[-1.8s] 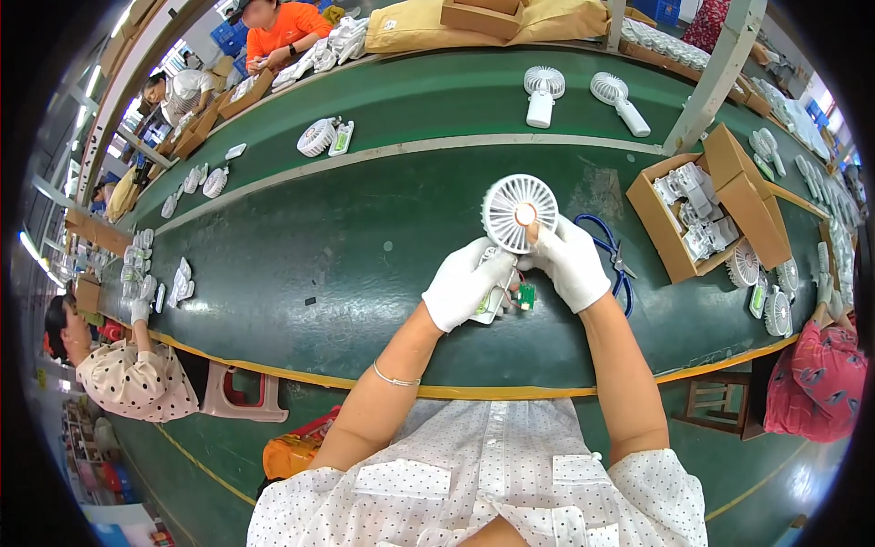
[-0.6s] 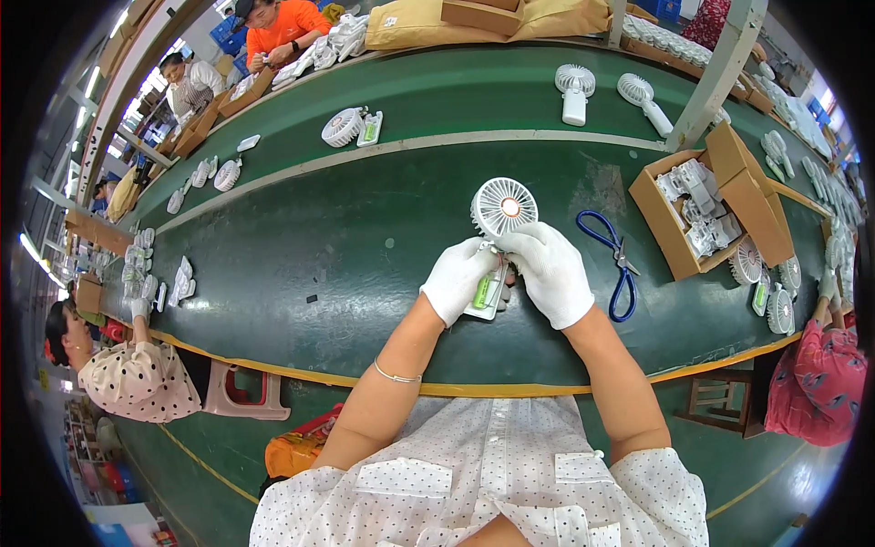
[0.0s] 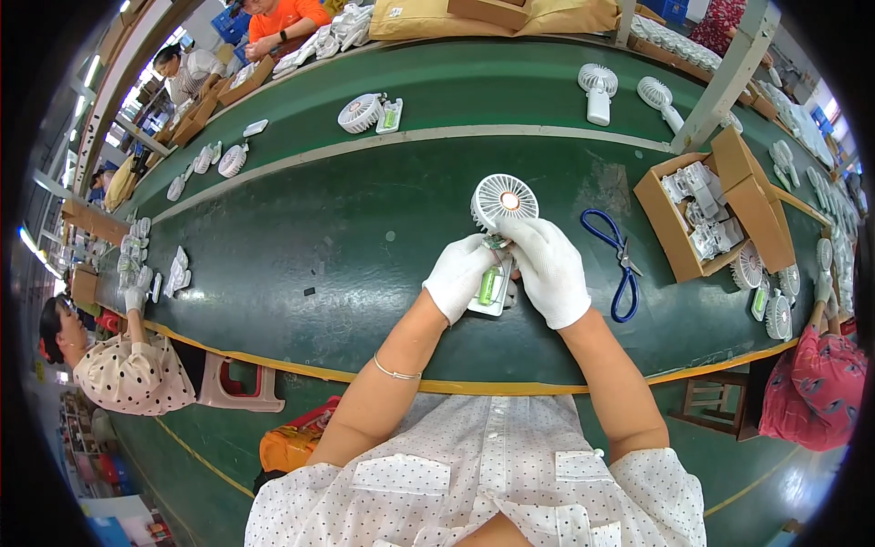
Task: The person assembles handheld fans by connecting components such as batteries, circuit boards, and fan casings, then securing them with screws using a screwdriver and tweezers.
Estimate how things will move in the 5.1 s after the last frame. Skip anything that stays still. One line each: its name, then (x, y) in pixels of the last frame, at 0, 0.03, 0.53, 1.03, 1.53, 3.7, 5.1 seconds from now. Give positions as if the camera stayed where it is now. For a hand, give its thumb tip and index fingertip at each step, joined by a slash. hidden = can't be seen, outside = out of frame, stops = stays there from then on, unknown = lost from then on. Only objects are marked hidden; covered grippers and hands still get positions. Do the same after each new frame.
white handheld fan with green battery: (500, 224) (501, 225) (496, 224) (495, 220) (494, 222) (515, 232) (439, 185)
left hand: (505, 246)/(511, 249) (506, 246)/(512, 250) (500, 239)/(512, 249) (483, 223)/(506, 240) (483, 231)/(503, 238) (513, 253)/(526, 258) (463, 208)/(463, 190)
right hand: (516, 249)/(501, 225) (517, 248)/(502, 224) (524, 246)/(513, 227) (520, 249)/(505, 230) (512, 256)/(492, 238) (520, 217)/(539, 181) (485, 261)/(482, 230)

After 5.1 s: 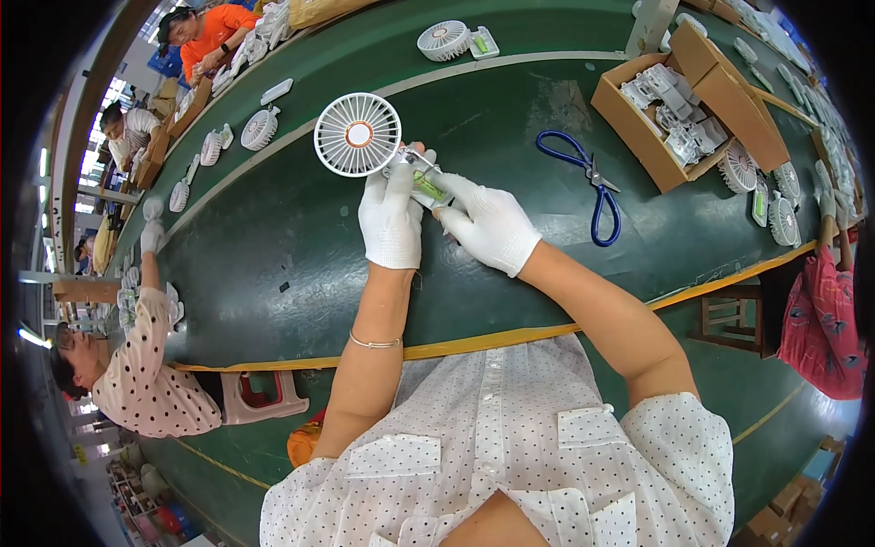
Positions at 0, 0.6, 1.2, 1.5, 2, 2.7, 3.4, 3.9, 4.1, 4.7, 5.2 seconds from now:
white handheld fan with green battery: (376, 148) (369, 151) (387, 161) (401, 168) (428, 162) (425, 164) (403, 152) (375, 154) (388, 154) (429, 120) (510, 1)
white plastic handle cover: hidden hidden hidden hidden hidden (499, 184) (425, 176) (423, 186) (436, 191) (442, 164) (523, 18)
left hand: (404, 164)/(403, 146) (391, 160)/(401, 146) (396, 166)/(411, 160) (394, 169)/(416, 170) (423, 169)/(452, 165) (416, 167)/(450, 164) (438, 175)/(452, 159) (390, 165)/(412, 148) (404, 179)/(425, 155) (415, 128)/(438, 141) (569, 41)/(563, 5)
right hand: (442, 212)/(433, 180) (452, 197)/(443, 168) (446, 203)/(438, 181) (503, 145)/(494, 127) (678, 104)/(674, 82) (530, 198)/(515, 155) (462, 219)/(447, 179) (431, 216)/(441, 223) (428, 228)/(447, 236) (443, 168)/(421, 218) (432, 204)/(424, 226)

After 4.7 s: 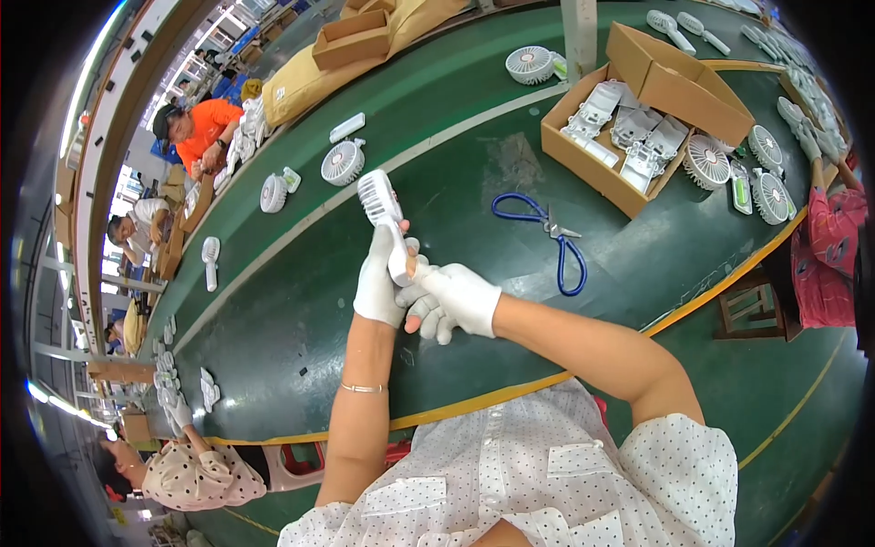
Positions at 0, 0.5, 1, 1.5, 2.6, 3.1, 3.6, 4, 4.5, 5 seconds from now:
white handheld fan with green battery: (387, 219) (505, 36) stops
white handheld fan with green battery: (278, 191) (278, 191) (278, 191) (278, 191) (278, 191) (278, 191) (278, 191) (278, 191) (364, 129) (368, 212)
white plastic handle cover: (402, 260) (527, 53) stops
empty cardboard box: (674, 85) (674, 85) (664, 88) (662, 98) (247, 92) stops
left hand: (381, 225)/(407, 229) (498, 99)/(482, 63) (620, 133)/(619, 114) (585, 162)/(572, 136) (403, 376)/(387, 359) (400, 378)/(389, 364) (380, 273)/(364, 250) (370, 154)/(335, 139) (368, 136)/(340, 130) (376, 245)/(384, 224)
right hand: (409, 259)/(404, 304) (408, 292)/(408, 310) (406, 313)/(412, 323) (415, 315)/(425, 328) (416, 312)/(413, 317) (415, 311)/(409, 315) (419, 323)/(418, 327) (417, 336)/(417, 336) (421, 333)/(420, 333) (426, 281)/(408, 225)

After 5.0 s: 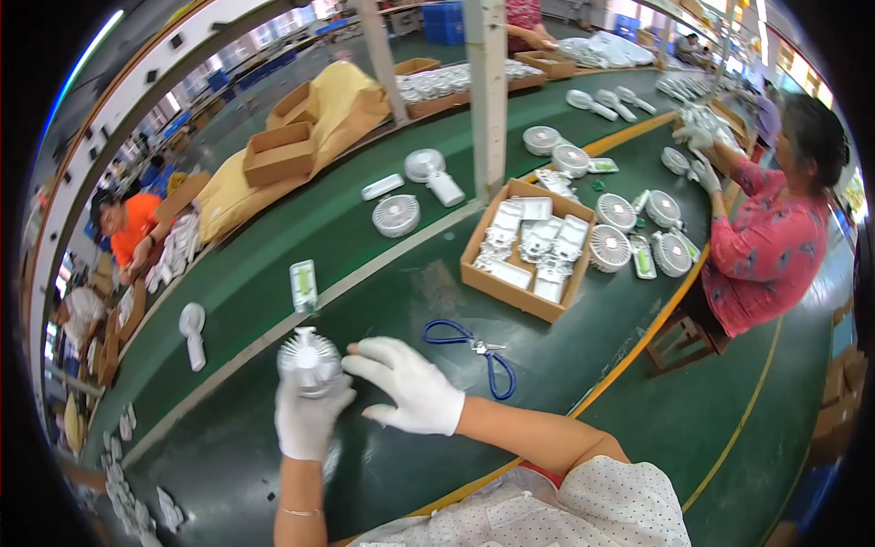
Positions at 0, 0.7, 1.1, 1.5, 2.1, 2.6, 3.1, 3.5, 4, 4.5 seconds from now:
white handheld fan with green battery: (308, 347) (344, 394) (359, 375) (354, 358) (359, 392) (333, 440) (347, 404) (320, 402) (337, 404) (339, 403)
left hand: (321, 380)/(324, 358) (395, 425)/(366, 388) (414, 465)/(432, 423) (369, 422)/(357, 390) (447, 470)/(457, 449) (348, 405)/(352, 388) (378, 415)/(390, 412) (348, 405)/(365, 402) (371, 415)/(386, 414) (368, 417)/(382, 415)
right hand: (373, 409)/(351, 363) (391, 373)/(367, 369) (408, 338)/(373, 342) (428, 307)/(401, 303) (376, 368)/(359, 365) (367, 414)/(367, 405) (381, 365)/(384, 378) (382, 419)/(357, 403) (385, 414)/(357, 407) (385, 424)/(363, 420)

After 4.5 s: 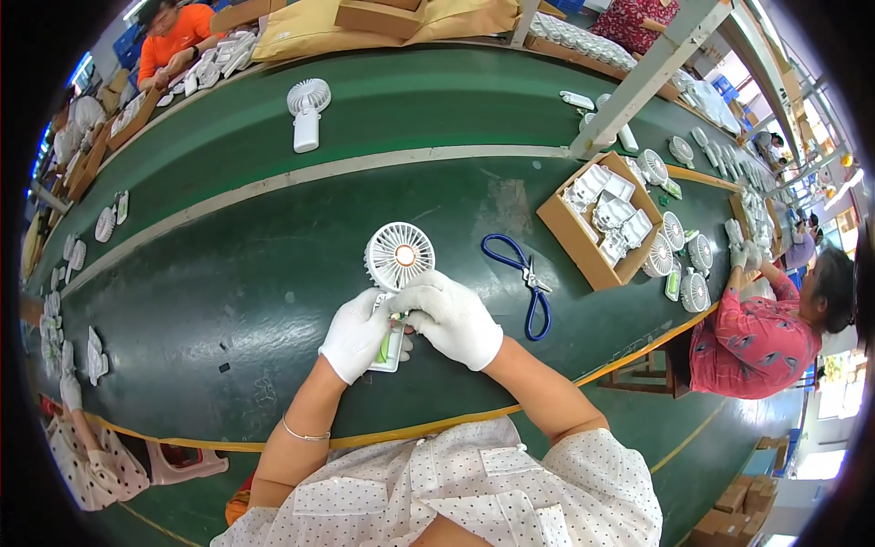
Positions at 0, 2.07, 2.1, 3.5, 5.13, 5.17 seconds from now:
white handheld fan with green battery: (396, 275) (387, 267) (388, 267) (382, 263) (393, 258) (390, 258)
left hand: (390, 303)/(402, 306) (380, 282)/(406, 294) (379, 283)/(405, 294) (388, 288)/(398, 284) (390, 273)/(413, 270) (390, 276)/(412, 270)
right hand: (411, 317)/(393, 305) (423, 295)/(406, 280) (422, 296)/(404, 281) (404, 314)/(399, 277) (647, 230)/(633, 214) (644, 228)/(631, 212)

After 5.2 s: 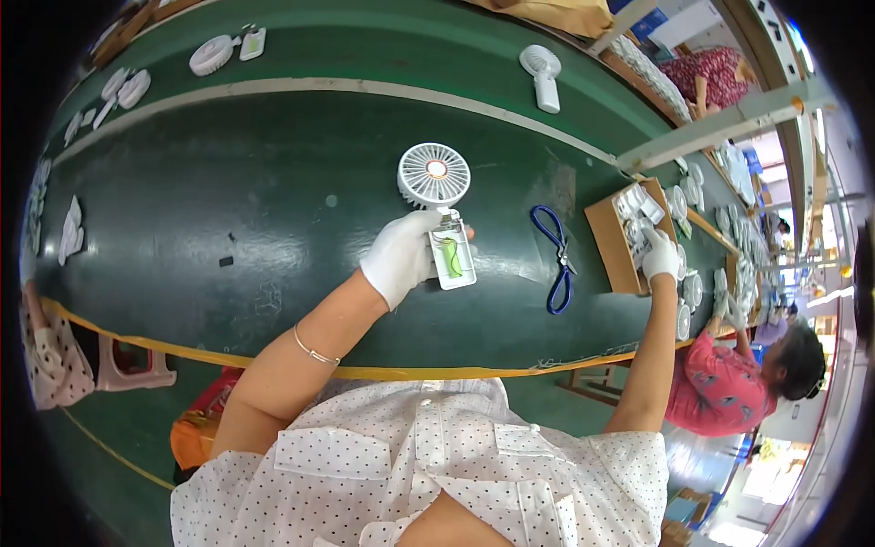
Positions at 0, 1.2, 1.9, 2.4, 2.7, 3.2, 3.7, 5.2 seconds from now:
white handheld fan with green battery: (439, 197) (431, 192) (438, 183) (450, 189) (451, 186) (467, 195) (442, 184) (538, 67)
white plastic handle cover: hidden (496, 222) (457, 226) (454, 248) (454, 251) (461, 241) (447, 241) (543, 91)
left hand: (436, 214)/(455, 216) (430, 201)/(448, 212) (456, 228)/(466, 219) (449, 215)/(461, 207) (453, 217)/(467, 218) (472, 255)/(472, 234) (446, 197)/(454, 212) (249, 68)/(211, 48)
right hand: (654, 250)/(646, 232) (510, 245)/(506, 210) (460, 262)/(466, 222) (443, 265)/(434, 257) (447, 262)/(435, 269) (440, 277)/(426, 266) (437, 245)/(430, 262) (447, 310)/(424, 286)

